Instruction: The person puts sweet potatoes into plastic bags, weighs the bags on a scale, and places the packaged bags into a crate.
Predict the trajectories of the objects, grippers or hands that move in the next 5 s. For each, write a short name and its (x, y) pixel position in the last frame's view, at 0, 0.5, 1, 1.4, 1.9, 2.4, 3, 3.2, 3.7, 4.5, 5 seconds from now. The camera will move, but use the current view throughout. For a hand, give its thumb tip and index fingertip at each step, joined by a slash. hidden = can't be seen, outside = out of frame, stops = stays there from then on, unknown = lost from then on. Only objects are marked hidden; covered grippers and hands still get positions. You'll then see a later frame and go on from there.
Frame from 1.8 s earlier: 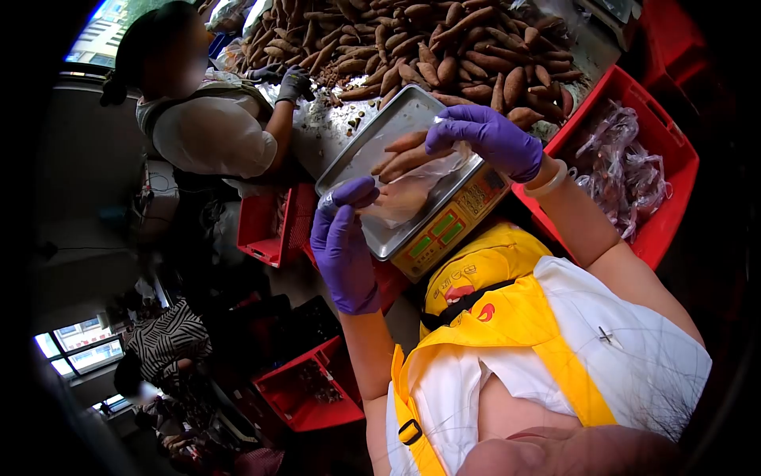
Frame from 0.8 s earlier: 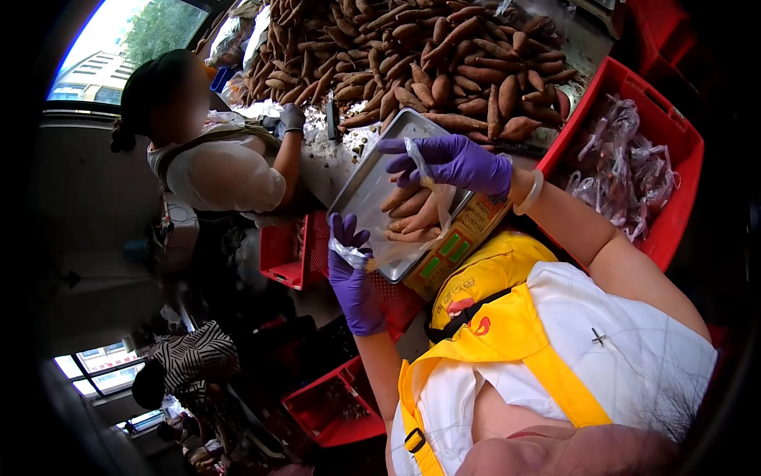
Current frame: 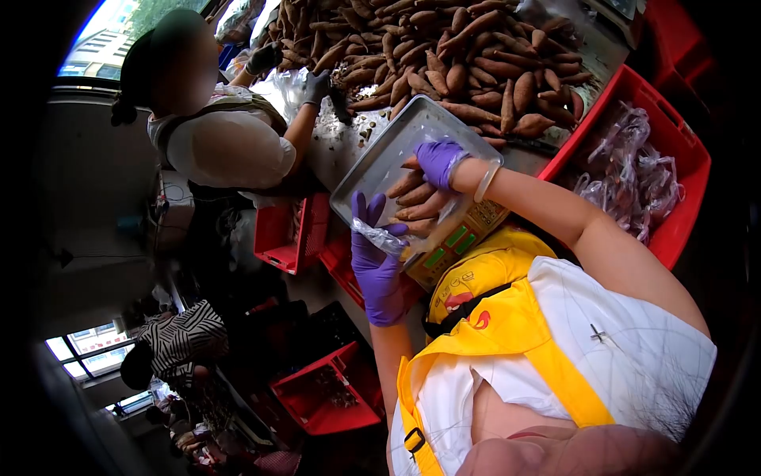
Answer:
clear plastic bag of sweet potatoes: (416, 205) (416, 206) (407, 210) (406, 209) (405, 196) (399, 193) (423, 190) (422, 186) (423, 176) stops
thick tapered sweet potato: (426, 206) (416, 208) (399, 197) (400, 187) (395, 208) (396, 205) (433, 146) (471, 108) (481, 101) stops
left hand: (411, 243)/(360, 199) (411, 247)/(362, 204) (390, 244)/(347, 209) (357, 242)/(344, 209) (370, 230)/(370, 211) (375, 232)/(369, 212) (368, 237)/(358, 215) (368, 240)/(364, 217) (365, 237)/(362, 221) (370, 232)/(366, 222) (370, 215)/(370, 206)
right hand: (415, 180)/(415, 172) (417, 185)/(414, 178) (416, 185)/(418, 174) (423, 195)/(407, 176) (421, 220)/(395, 187) (420, 210)/(395, 182) (456, 146)/(441, 131) (483, 93)/(476, 83) (477, 63)/(474, 44) (395, 7)/outside outside

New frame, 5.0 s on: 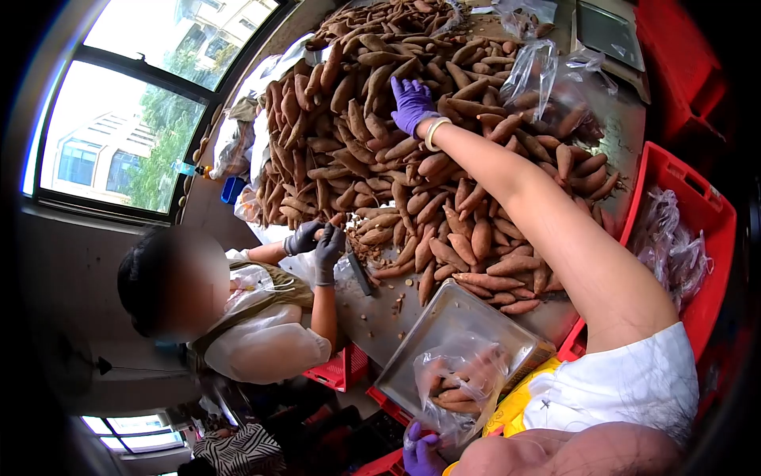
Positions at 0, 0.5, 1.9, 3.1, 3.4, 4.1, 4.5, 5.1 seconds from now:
clear plastic bag of sweet potatoes: (458, 383) (461, 378) (456, 379) (460, 386) (464, 385) (462, 390) (457, 402) (450, 409)
long slender sweet potato: (448, 255) (448, 255) (448, 255) (448, 255) (463, 252) (452, 243) (450, 296) (439, 371)
left hand: (420, 434)/(418, 420) (420, 423)/(418, 409) (432, 433)/(427, 420) (444, 444)/(439, 430) (449, 445)/(444, 431) (447, 451)/(443, 437) (433, 453)/(428, 438) (414, 463)/(397, 445)
right hand: (392, 110)/(393, 75) (375, 86)/(371, 85) (421, 241)/(423, 226) (500, 297)/(487, 270) (482, 252)/(476, 234) (464, 248)/(459, 234) (465, 334)/(435, 334) (465, 372)/(461, 361)

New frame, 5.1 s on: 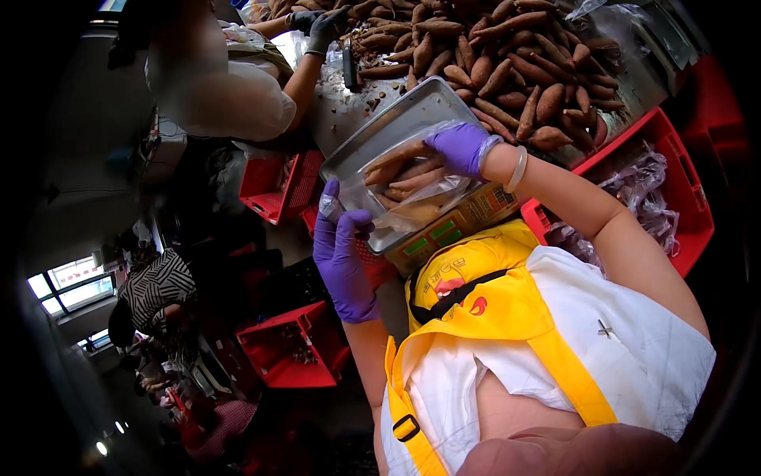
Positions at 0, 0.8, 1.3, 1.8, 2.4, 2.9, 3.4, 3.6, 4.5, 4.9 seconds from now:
clear plastic bag of sweet potatoes: (408, 178) (405, 201) (421, 184) (433, 198) (442, 198) (465, 221) (439, 239) (420, 211) (425, 225) (419, 211)
left hand: (349, 216)/(334, 189) (351, 232)/(318, 209) (390, 170)/(364, 150) (338, 234)/(349, 211) (398, 261)/(389, 194) (370, 249)/(346, 183) (407, 212)/(390, 145) (350, 183)/(335, 150) (382, 198)/(381, 174) (342, 180)/(344, 163)
right hand: (432, 158)/(430, 148) (426, 171)/(418, 161) (454, 185)/(446, 181) (481, 180)/(486, 172) (441, 138)/(439, 95) (456, 176)/(427, 162) (397, 192)/(396, 188) (432, 204)/(432, 207) (393, 194)/(376, 173) (425, 234)/(431, 212)

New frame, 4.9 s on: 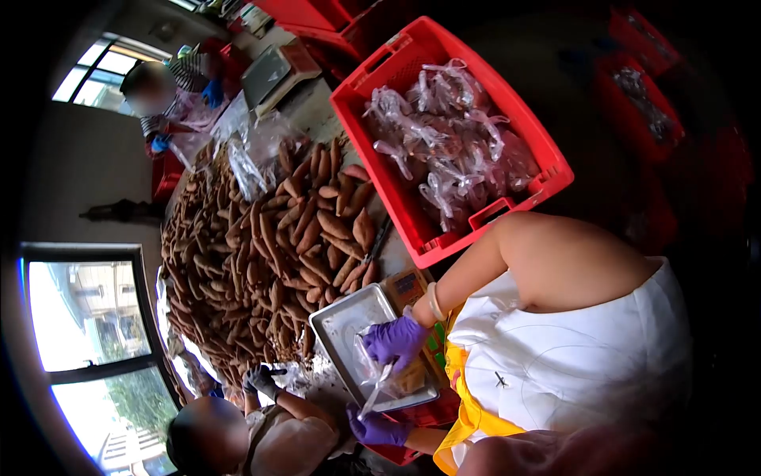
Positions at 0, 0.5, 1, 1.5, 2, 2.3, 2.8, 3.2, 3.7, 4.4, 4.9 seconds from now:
clear plastic bag of sweet potatoes: (395, 367) (399, 264) (446, 120) (396, 109) hidden hidden hidden hidden hidden hidden hidden
clear plastic bag of sweet potatoes: (262, 157) (262, 157) (262, 157) (262, 157) (255, 168) (215, 202) (300, 367) (355, 382) (356, 371) (363, 372) (363, 377)
left hand: (365, 407)/(355, 401) (351, 383)/(334, 372) (370, 377)/(353, 366) (380, 390)/(366, 382) (427, 421)/(417, 419) (404, 422)/(395, 421) (318, 401)/(306, 412) (334, 421)/(334, 414) (374, 412)/(346, 425) (364, 409)/(361, 408) (362, 426)/(349, 416)
right hand: (400, 375)/(387, 366) (385, 251)/(375, 246) (455, 118)/(461, 116) (320, 161)/(313, 123) (226, 158)/(235, 158) (169, 207)/(172, 215) (198, 337)/(204, 350) (290, 343)/(289, 349) (330, 346)/(322, 338) (362, 359)/(360, 362) (357, 368)/(350, 366)

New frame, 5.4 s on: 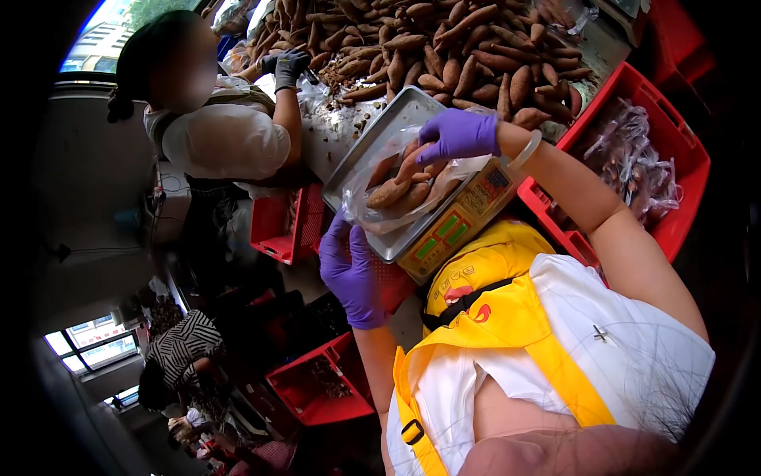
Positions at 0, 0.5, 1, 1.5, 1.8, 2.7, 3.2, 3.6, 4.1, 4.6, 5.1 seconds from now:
clear plastic bag of sweet potatoes: (402, 184) (411, 188) (407, 193) (401, 192) (408, 181) (418, 152) (410, 152) (393, 166) (400, 183) stops
short plump sweet potato: hidden hidden hidden hidden hidden hidden (432, 81) (437, 53) (400, 155) (407, 162) (407, 162)
left hand: (358, 229)/(345, 212) (353, 251)/(324, 238) (374, 233)/(378, 221) (349, 251)/(348, 211) (362, 234)/(360, 194) (354, 213)/(351, 186) (349, 216)/(346, 195) (344, 220)/(336, 193) (353, 219)/(349, 192) (359, 231)/(348, 204) (370, 240)/(320, 233)
right hand: (422, 157)/(423, 153) (513, 64)/(493, 59) (439, 181)/(426, 163) (422, 184)/(419, 170) (426, 170)/(420, 154) (442, 21)/(431, 23) (428, 81)/(426, 66) (439, 56)/(430, 51) (415, 162)/(391, 151) (405, 166)/(408, 166) (422, 173)/(403, 170)

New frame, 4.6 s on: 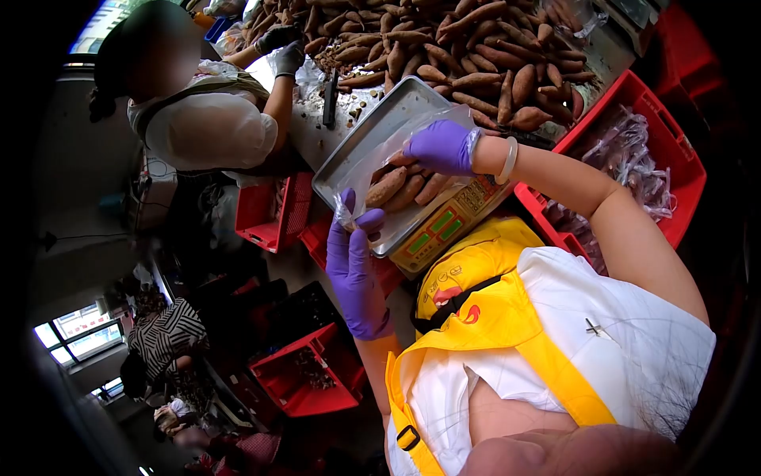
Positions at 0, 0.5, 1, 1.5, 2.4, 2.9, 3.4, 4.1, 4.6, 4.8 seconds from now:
clear plastic bag of sweet potatoes: (404, 181) (401, 183) (422, 179) (415, 177) (416, 183) (413, 185) (406, 197) (399, 196) (412, 201) (418, 204)
left hand: (360, 231)/(347, 199) (370, 240)/(316, 231) (388, 236)/(388, 226) (385, 227)/(382, 216) (367, 235)/(368, 227) (340, 245)/(352, 213) (357, 193)/(341, 162) (356, 199)/(359, 197) (360, 190)/(355, 163) (382, 188)/(376, 169)
right hand: (405, 160)/(407, 160) (423, 168)/(404, 164) (470, 165)/(459, 160) (453, 161)/(445, 150) (499, 140)/(497, 116) (470, 133)/(469, 108) (397, 168)/(358, 149) (440, 180)/(435, 174) (424, 185)/(398, 178) (379, 177)/(361, 152)

